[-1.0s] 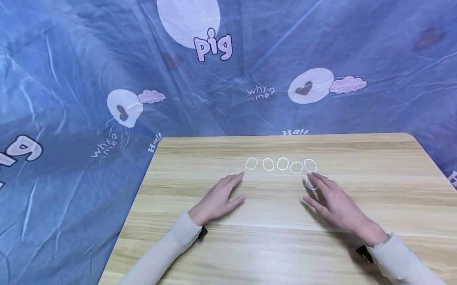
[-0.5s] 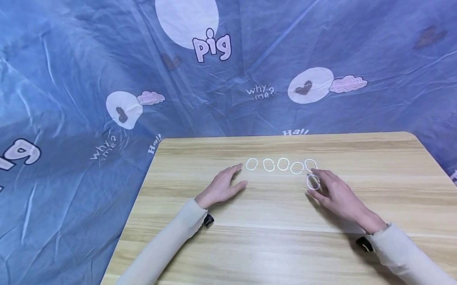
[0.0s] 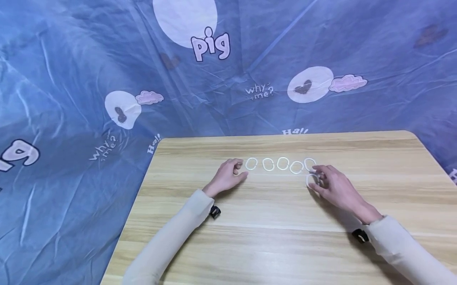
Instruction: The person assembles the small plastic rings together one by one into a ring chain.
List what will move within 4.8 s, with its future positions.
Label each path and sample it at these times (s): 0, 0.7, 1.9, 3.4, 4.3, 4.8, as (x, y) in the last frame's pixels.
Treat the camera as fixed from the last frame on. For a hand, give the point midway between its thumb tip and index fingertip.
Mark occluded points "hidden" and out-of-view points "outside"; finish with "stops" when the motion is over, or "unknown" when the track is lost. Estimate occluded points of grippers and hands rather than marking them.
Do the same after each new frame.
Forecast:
small white plastic ring: (251, 164) (251, 163) (250, 165) (248, 166) (263, 179) (269, 186)
small white plastic ring: (313, 181) (312, 181) (309, 185) (301, 183) (292, 183) (287, 185)
left hand: (250, 167) (254, 163) (256, 166) (252, 163) (266, 177) (272, 184)
right hand: (318, 177) (314, 181) (311, 184) (311, 179) (305, 182) (300, 183)

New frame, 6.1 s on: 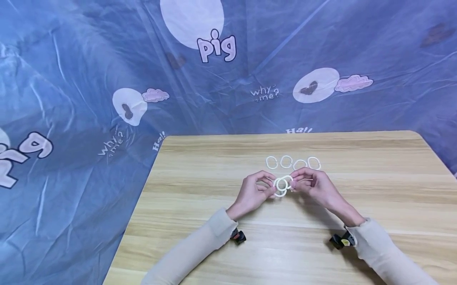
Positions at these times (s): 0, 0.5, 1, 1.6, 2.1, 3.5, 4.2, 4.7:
small white plastic ring: (280, 188) (279, 188) (279, 188) (277, 188) (289, 191) (279, 200) (281, 198) (283, 197)
right hand: (297, 183) (296, 185) (296, 188) (300, 179) (300, 181) (300, 179) (314, 172) (320, 165)

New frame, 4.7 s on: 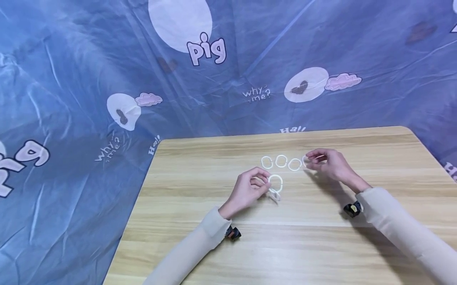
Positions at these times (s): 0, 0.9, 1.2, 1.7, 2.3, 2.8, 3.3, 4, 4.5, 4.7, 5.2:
small white plastic ring: (308, 162) (308, 163) (310, 165) (310, 171) (306, 172) (302, 172) (297, 172) (288, 180) (285, 182) (283, 183) (281, 182)
right hand: (313, 162) (312, 162) (314, 166) (311, 169) (317, 165) (314, 169) (309, 169) (301, 177) (297, 180) (296, 181) (294, 180)

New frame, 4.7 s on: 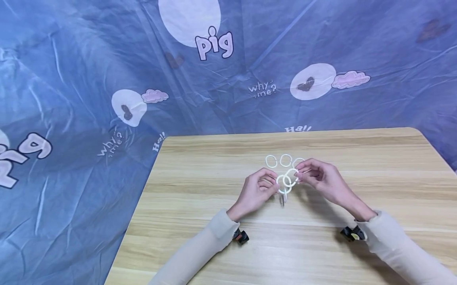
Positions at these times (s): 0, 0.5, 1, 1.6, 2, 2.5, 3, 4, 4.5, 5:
small white plastic ring: (283, 184) (286, 182) (287, 183) (287, 187) (284, 190) (284, 189) (278, 190) stops
small white plastic ring: (291, 177) (288, 177) (287, 174) (289, 175) (287, 178) (286, 179) (279, 178) stops
left hand: (284, 184) (286, 182) (287, 181) (286, 179) (284, 174) (287, 176) (280, 177) stops
right hand: (303, 176) (301, 176) (299, 173) (302, 171) (299, 174) (297, 173) (302, 168) (305, 162) (304, 164) (305, 170)

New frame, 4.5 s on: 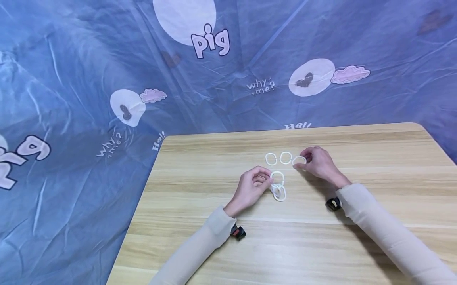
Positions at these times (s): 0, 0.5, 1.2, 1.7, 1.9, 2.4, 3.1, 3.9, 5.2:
small white plastic ring: (299, 162) (302, 167) (299, 169) (295, 167) (292, 167) (287, 167) (280, 172) (277, 177) (278, 171)
right hand: (304, 162) (305, 167) (309, 168) (307, 165) (304, 165) (299, 166) (291, 171) (290, 177) (288, 166)

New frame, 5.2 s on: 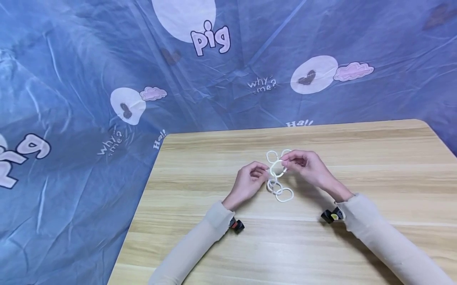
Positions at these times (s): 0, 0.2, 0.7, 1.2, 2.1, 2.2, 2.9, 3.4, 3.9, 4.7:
small white plastic ring: (278, 169) (278, 169) (274, 174) (272, 176) (268, 176) (268, 175) (269, 172) stops
small white plastic ring: (286, 154) (286, 154) (286, 154) (286, 154) (286, 154) (286, 154) (288, 155) (286, 155) (286, 160) (286, 164)
right hand: (288, 164) (287, 165) (281, 169) (280, 171) (294, 160) (295, 160) (293, 154) (291, 154) (290, 161) (294, 161)

